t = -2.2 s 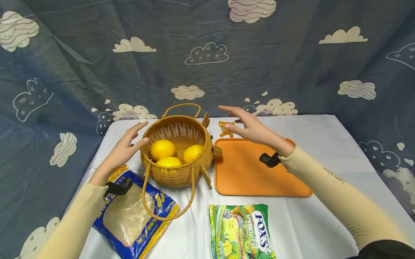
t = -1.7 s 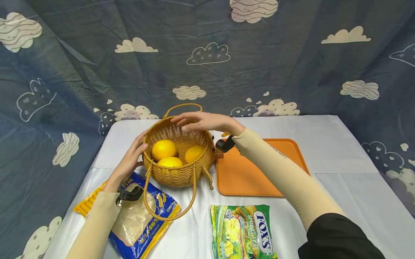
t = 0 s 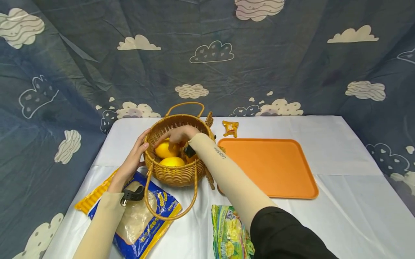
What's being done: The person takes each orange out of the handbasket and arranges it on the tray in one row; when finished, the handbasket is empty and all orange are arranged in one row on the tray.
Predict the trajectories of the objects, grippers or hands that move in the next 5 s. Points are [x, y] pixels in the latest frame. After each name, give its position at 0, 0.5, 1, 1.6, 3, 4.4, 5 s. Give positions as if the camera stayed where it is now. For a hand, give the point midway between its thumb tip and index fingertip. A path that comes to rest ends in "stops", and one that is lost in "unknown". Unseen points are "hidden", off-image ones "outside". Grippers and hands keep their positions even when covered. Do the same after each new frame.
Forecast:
orange: [167, 149] [170, 145] [179, 129] [224, 124] [240, 159] stops
right hand: [170, 148] [171, 141] [182, 123] [231, 117] [245, 146] [175, 131] [169, 153]

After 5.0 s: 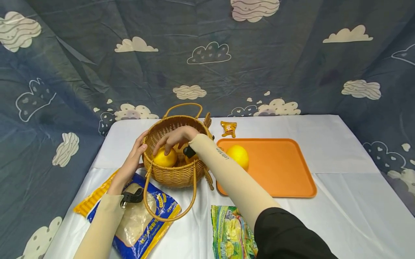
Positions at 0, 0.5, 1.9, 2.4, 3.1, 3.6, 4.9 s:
orange: [165, 158] [166, 153] [178, 129] [220, 124] [261, 142] [262, 154] [262, 159]
right hand: [167, 154] [169, 147] [180, 122] [224, 118] [264, 136] [261, 149] [262, 150]

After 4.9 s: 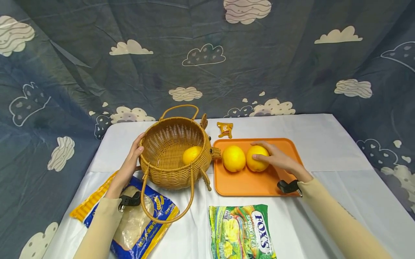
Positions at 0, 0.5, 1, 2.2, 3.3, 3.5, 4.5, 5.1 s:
orange: [192, 155] [192, 155] [192, 155] [192, 155] [192, 155] [192, 155] [188, 155] [177, 138]
right hand: [257, 150] [257, 150] [259, 150] [238, 127] [179, 141] [182, 145] [185, 155] [175, 132]

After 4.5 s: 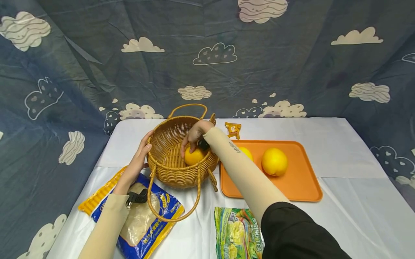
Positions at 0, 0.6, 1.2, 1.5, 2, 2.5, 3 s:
orange: [195, 155] [185, 138] [213, 123] [251, 125] [302, 152] [296, 162] [291, 162]
right hand: [192, 155] [183, 131] [217, 112] [257, 116] [308, 142] [301, 153] [296, 153]

